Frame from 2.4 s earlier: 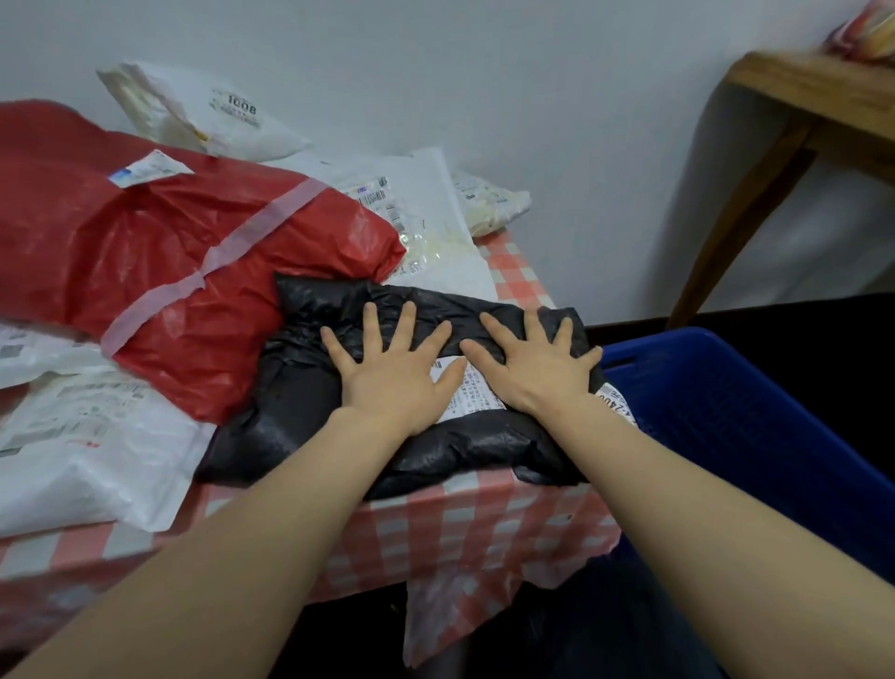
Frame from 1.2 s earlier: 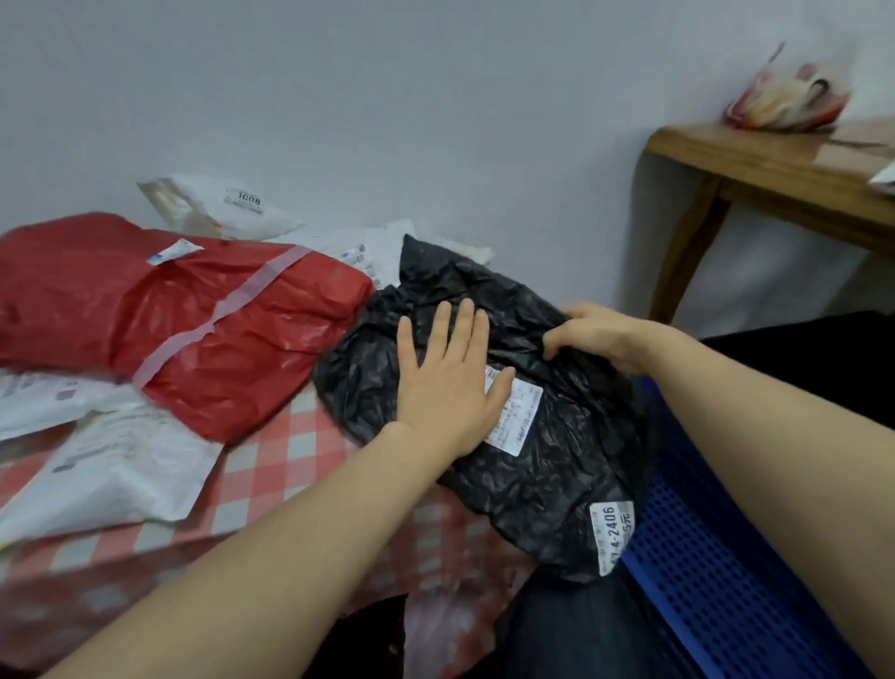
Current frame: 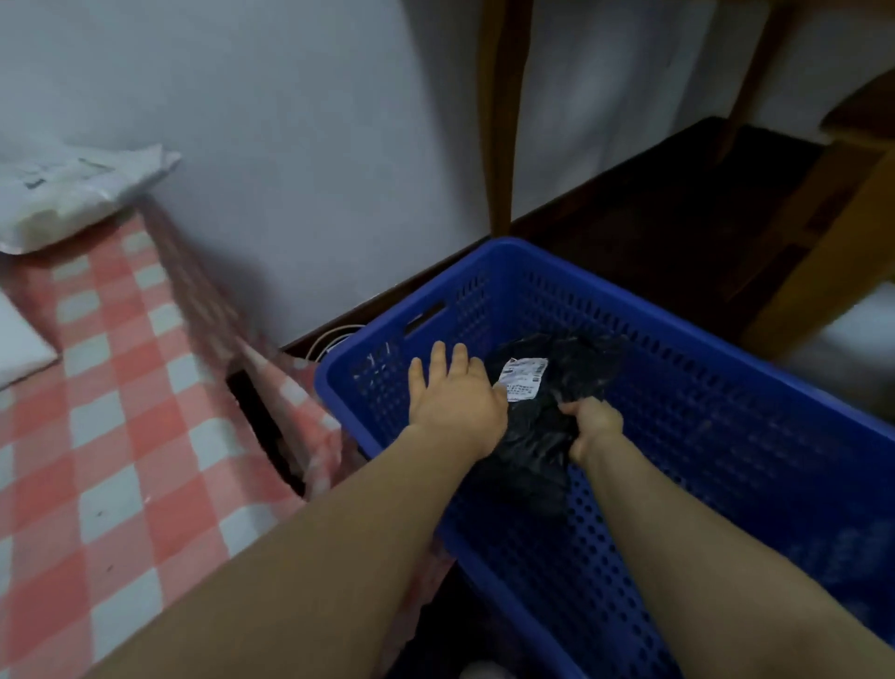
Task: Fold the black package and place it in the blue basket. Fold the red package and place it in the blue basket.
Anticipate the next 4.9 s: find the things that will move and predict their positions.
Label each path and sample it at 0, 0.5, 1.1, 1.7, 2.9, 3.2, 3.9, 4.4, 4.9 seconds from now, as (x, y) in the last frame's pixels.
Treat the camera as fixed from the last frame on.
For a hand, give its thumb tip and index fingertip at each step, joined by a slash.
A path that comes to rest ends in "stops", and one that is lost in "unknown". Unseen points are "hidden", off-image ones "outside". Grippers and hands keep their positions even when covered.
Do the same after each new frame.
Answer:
black plastic package: (538, 417) (504, 408) (482, 464) stops
left hand: (500, 378)/(473, 348) (498, 377)/(474, 352) (469, 319)/(433, 277) unknown
right hand: (557, 418)/(567, 398) (495, 421)/(510, 437) (470, 335)/(468, 340) unknown

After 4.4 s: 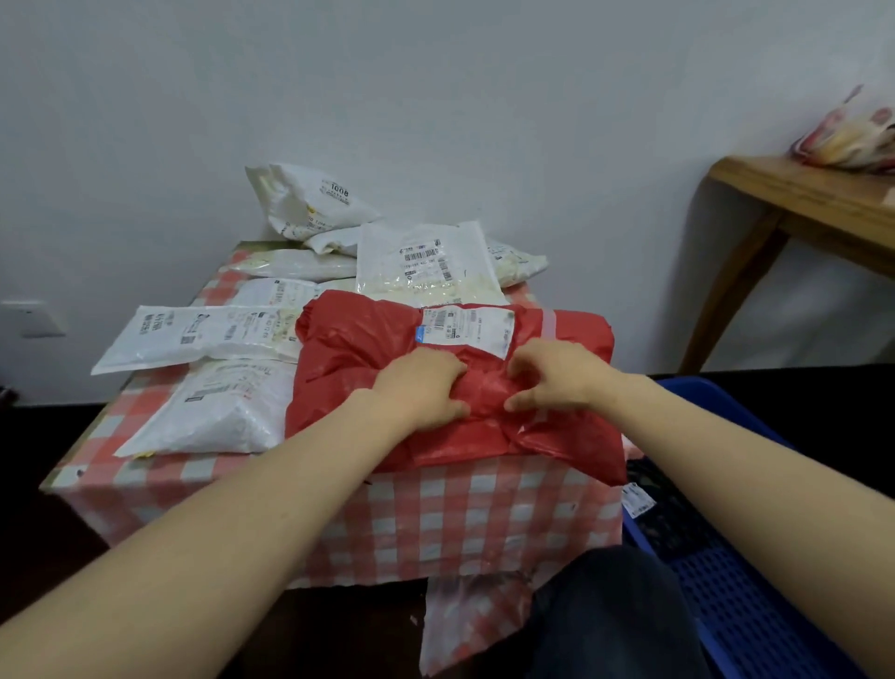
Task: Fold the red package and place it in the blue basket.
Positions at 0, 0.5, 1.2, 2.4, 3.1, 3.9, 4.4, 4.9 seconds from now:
red plastic package: (459, 385) (456, 383) (457, 389) (452, 399) (475, 367) (433, 376) (429, 379) (420, 378)
left hand: (471, 403)/(465, 359) (483, 411)/(459, 390) (510, 374)/(485, 388) (434, 411)/(405, 360) (394, 417)/(393, 362) (470, 386)/(469, 379) (472, 369)/(456, 374) (480, 370)/(471, 375)
right hand: (501, 404)/(504, 367) (518, 395)/(524, 389) (523, 361)/(540, 388) (458, 400)/(458, 358) (436, 409)/(433, 371) (506, 393)/(513, 388) (515, 384)/(520, 370) (537, 379)/(526, 375)

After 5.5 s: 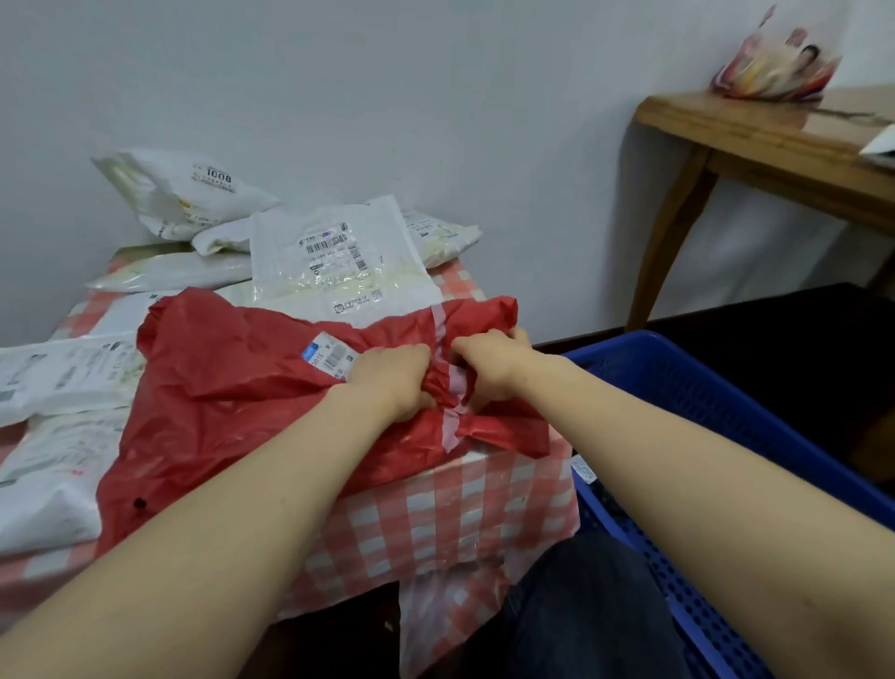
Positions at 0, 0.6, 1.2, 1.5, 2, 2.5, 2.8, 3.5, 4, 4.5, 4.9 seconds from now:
red plastic package: (329, 399) (326, 399) (326, 405) (325, 410) (353, 416) (348, 412) (376, 378) (372, 385) (379, 379) (398, 385) (365, 384)
left hand: (436, 399)/(422, 362) (437, 393)/(423, 322) (408, 393)/(398, 344) (404, 393)/(400, 354) (291, 420)/(268, 336) (280, 387)/(270, 327) (275, 465)/(271, 366) (270, 386)/(276, 367) (288, 438)/(293, 357) (343, 413)/(331, 348) (290, 365)/(287, 328)
right hand: (464, 408)/(454, 361) (462, 366)/(452, 339) (452, 372)/(426, 325) (448, 359)/(431, 338) (360, 360)/(357, 352) (347, 360)/(344, 324) (320, 408)/(311, 332) (324, 334)/(328, 332) (306, 294)/(326, 307) (379, 410)/(397, 380) (375, 353)/(360, 322)

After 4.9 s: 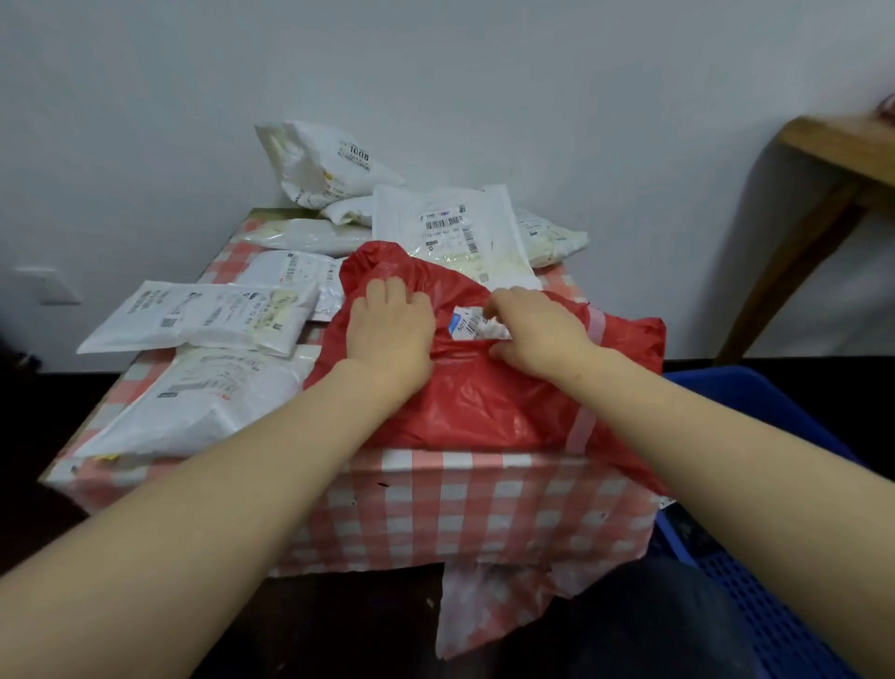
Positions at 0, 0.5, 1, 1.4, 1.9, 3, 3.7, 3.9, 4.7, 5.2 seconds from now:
red plastic package: (478, 367) (476, 372) (462, 362) (453, 359) (448, 363) (460, 367) (474, 379) (484, 383) (490, 372) (475, 380)
left hand: (417, 337)/(417, 302) (485, 375)/(465, 370) (528, 387)/(503, 377) (575, 395)/(557, 363) (555, 440)/(554, 337) (556, 383)/(552, 338) (500, 351)/(493, 313) (423, 333)/(420, 288) (399, 405)/(391, 336) (501, 392)/(491, 349)
right hand: (492, 339)/(481, 308) (518, 362)/(515, 348) (555, 378)/(560, 375) (598, 420)/(594, 374) (614, 330)/(603, 323) (598, 361)/(575, 351) (576, 330)/(563, 315) (509, 336)/(498, 319) (441, 401)/(445, 352) (508, 408)/(526, 382)

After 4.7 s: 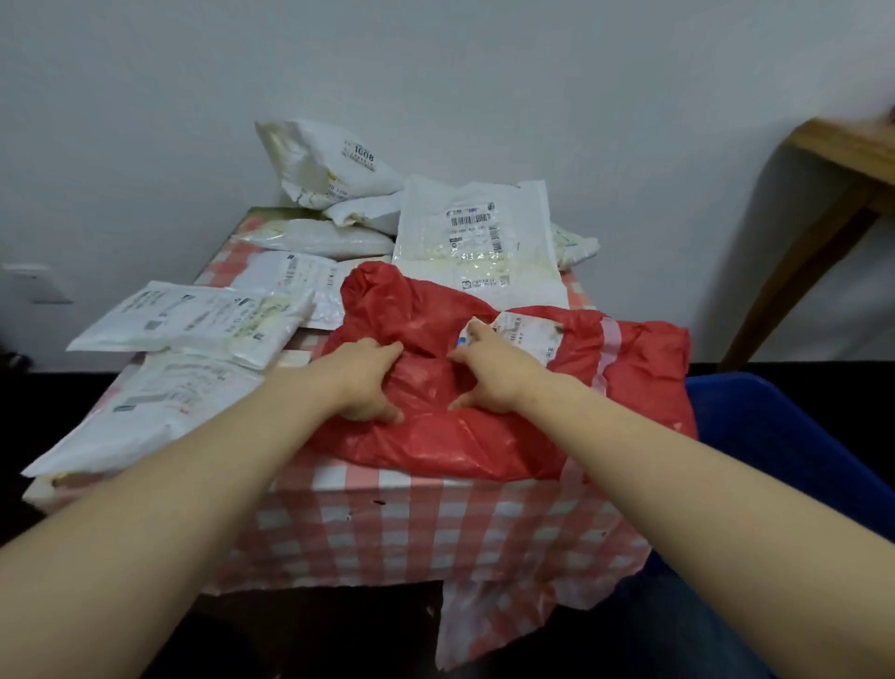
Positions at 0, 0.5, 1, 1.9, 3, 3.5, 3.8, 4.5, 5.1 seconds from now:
red plastic package: (496, 381) (482, 390) (476, 384) (467, 397) (473, 394) (476, 393) (473, 400) stops
left hand: (403, 416)/(394, 342) (510, 405)/(499, 358) (560, 389)/(551, 345) (589, 413)/(592, 341) (564, 384)/(553, 349) (540, 413)/(538, 323) (522, 396)/(493, 321) (449, 354)/(417, 312) (445, 346)/(421, 307)
right hand: (446, 410)/(449, 359) (516, 420)/(535, 392) (617, 395)/(613, 376) (619, 349)/(616, 362) (600, 347)/(594, 359) (608, 330)/(596, 316) (523, 366)/(526, 331) (469, 358)/(485, 320) (478, 347)/(477, 324)

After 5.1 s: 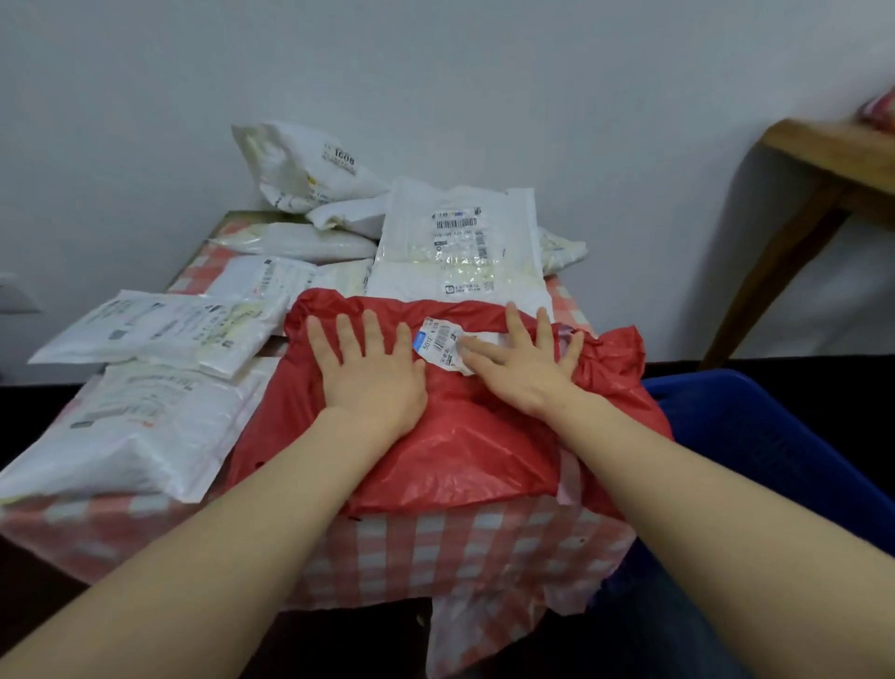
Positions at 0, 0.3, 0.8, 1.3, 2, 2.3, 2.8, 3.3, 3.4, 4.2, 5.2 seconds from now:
red plastic package: (450, 403) (456, 412) (450, 405) (437, 410) (433, 413) (445, 407) (450, 413) (460, 410) (461, 411) (439, 413) (452, 408)
left hand: (426, 350)/(402, 311) (423, 408)/(413, 365) (500, 378)/(486, 336) (551, 415)/(536, 367) (512, 365)/(492, 330) (448, 312)/(433, 275) (435, 344)/(406, 315) (394, 400)/(379, 356) (393, 401)/(378, 359) (541, 397)/(517, 353) (452, 389)/(408, 359)
right hand: (460, 350)/(459, 327) (434, 425)/(436, 387) (554, 363)/(539, 323) (552, 390)/(558, 363) (518, 351)/(520, 339) (477, 322)/(488, 290) (440, 352)/(459, 323) (403, 424)/(417, 374) (404, 424)/(419, 377) (540, 375)/(551, 348) (483, 379)/(490, 363)

